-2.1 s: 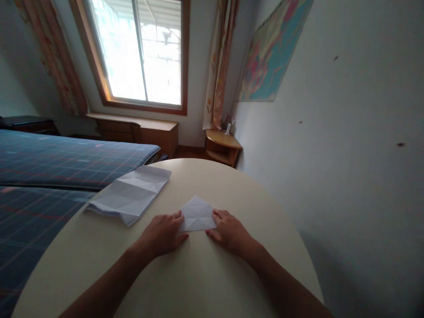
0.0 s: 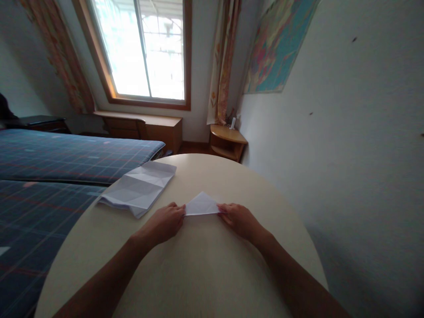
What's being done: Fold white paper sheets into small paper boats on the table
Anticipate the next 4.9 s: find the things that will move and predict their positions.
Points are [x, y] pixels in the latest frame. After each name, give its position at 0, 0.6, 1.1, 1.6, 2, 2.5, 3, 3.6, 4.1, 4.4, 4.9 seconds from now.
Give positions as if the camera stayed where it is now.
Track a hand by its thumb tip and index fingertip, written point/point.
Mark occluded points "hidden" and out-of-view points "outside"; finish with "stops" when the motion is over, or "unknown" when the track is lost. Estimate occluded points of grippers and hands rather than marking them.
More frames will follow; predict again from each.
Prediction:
small folded white paper: [202, 206] [203, 205] [203, 205] [203, 205] [204, 203] [203, 204] [203, 206] [201, 215] [203, 217] [207, 228] [210, 217]
left hand: [183, 216]/[187, 217] [183, 206]/[184, 210] [183, 207]/[182, 207] [181, 210]/[194, 200] [201, 228]/[207, 210] [198, 222]/[196, 206] [204, 224]/[204, 210] [198, 224]/[200, 208] [201, 234]/[203, 210] [202, 246]/[213, 220] [203, 230]/[208, 217]
right hand: [221, 215]/[217, 213] [224, 208]/[221, 203] [223, 207]/[222, 200] [223, 208]/[222, 200] [219, 206]/[217, 196] [205, 222]/[213, 204] [208, 222]/[212, 211] [207, 233]/[200, 231] [215, 222]/[208, 214] [211, 220]/[204, 207] [217, 214]/[213, 205]

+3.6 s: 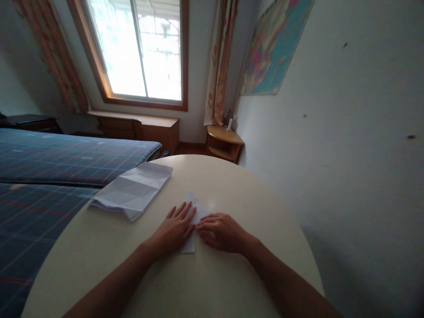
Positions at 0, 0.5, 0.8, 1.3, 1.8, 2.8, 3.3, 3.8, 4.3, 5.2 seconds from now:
small folded white paper: [197, 217] [199, 219] [203, 230] [206, 219] [202, 217] [202, 215] [202, 214] [202, 212] [201, 210] [202, 202]
left hand: [194, 226]/[196, 210] [197, 236]/[199, 212] [198, 248]/[209, 222] [199, 232]/[204, 219] [196, 230]/[202, 214] [189, 223]/[198, 222] [190, 223]/[197, 220] [188, 218]/[197, 217] [185, 213]/[187, 215] [179, 207]/[178, 208]
right hand: [202, 235]/[196, 233] [211, 223]/[204, 216] [207, 222]/[200, 209] [213, 216]/[209, 206] [207, 240]/[204, 210] [207, 235]/[203, 212] [208, 231]/[204, 213] [211, 218]/[205, 209] [216, 209]/[213, 209] [222, 206]/[221, 207]

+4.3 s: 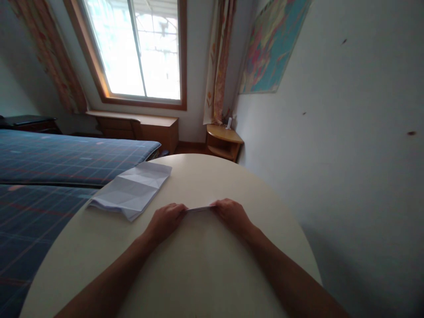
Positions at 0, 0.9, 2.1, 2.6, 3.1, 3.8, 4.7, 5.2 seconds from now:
left hand: [183, 212]/[186, 214] [177, 206]/[177, 207] [178, 207]/[181, 206] [177, 209]/[182, 205] [176, 212]/[184, 205] [186, 217]/[185, 206] [190, 218]/[188, 209] [188, 216]/[189, 214]
right hand: [215, 208]/[212, 208] [221, 205]/[220, 206] [222, 205]/[219, 205] [221, 207]/[218, 207] [221, 209]/[216, 207] [203, 216]/[215, 205] [210, 220]/[218, 210] [214, 214]/[222, 217]

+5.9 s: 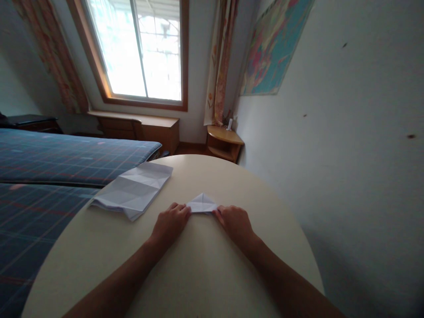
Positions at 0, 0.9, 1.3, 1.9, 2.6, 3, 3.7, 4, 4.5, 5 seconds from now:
small folded white paper: [203, 205] [203, 204] [204, 204] [201, 206] [203, 207] [202, 207] [202, 206] [205, 203] [206, 201] [208, 197]
left hand: [188, 213]/[189, 214] [184, 214]/[189, 212] [183, 212]/[188, 211] [180, 207]/[184, 202] [187, 207]/[191, 202] [186, 207]/[191, 202] [185, 205]/[188, 201] [195, 210]/[199, 203] [204, 212]/[202, 203] [203, 211]/[201, 202]
right hand: [216, 210]/[221, 216] [224, 211]/[218, 205] [225, 206]/[217, 199] [221, 208]/[215, 206] [220, 209]/[218, 211] [220, 206]/[219, 206] [217, 203]/[218, 197] [219, 203]/[219, 200] [208, 214]/[205, 213] [205, 217]/[197, 211]

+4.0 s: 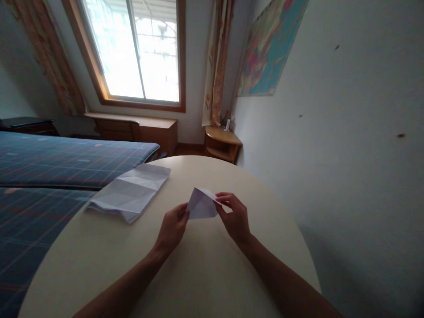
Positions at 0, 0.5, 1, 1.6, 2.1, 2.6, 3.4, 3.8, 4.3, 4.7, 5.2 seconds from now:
small folded white paper: [202, 204] [203, 202] [205, 198] [201, 197] [203, 200] [202, 206] [209, 202] [203, 197] [203, 199] [207, 209] [201, 213]
left hand: [192, 211]/[196, 204] [201, 213]/[199, 204] [200, 212]/[199, 203] [197, 211]/[193, 202] [196, 211]/[192, 204] [197, 212]/[196, 211] [196, 212]/[192, 210] [192, 207]/[188, 206] [192, 208]/[192, 206] [194, 216]/[203, 211] [194, 214]/[197, 214]
right hand: [216, 203]/[216, 201] [205, 215]/[202, 213] [202, 218]/[195, 212] [209, 210]/[202, 200] [205, 208]/[216, 189] [199, 218]/[207, 194] [208, 206]/[214, 194] [208, 204]/[210, 206] [215, 199]/[218, 189] [207, 214]/[206, 202] [205, 213]/[203, 213]

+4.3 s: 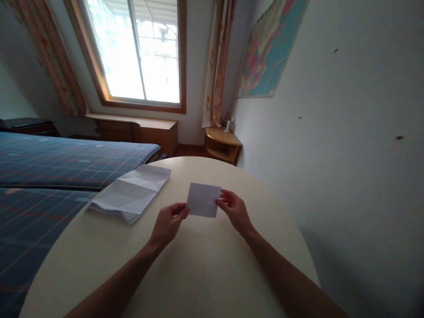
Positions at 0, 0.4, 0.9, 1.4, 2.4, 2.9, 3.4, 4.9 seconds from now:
small folded white paper: [203, 200] [207, 210] [201, 213] [203, 213] [197, 209] [204, 211] [200, 201] [201, 223]
left hand: [193, 209]/[192, 207] [194, 217]/[203, 212] [194, 215]/[197, 215] [191, 207]/[193, 209] [187, 203]/[185, 205] [194, 212]/[188, 216] [196, 212]/[188, 214] [195, 234]/[203, 225]
right hand: [216, 200]/[218, 190] [207, 215]/[206, 203] [205, 214]/[203, 214] [216, 203]/[217, 198] [214, 203]/[213, 201] [220, 197]/[222, 196] [214, 205]/[214, 202] [197, 249]/[198, 217]

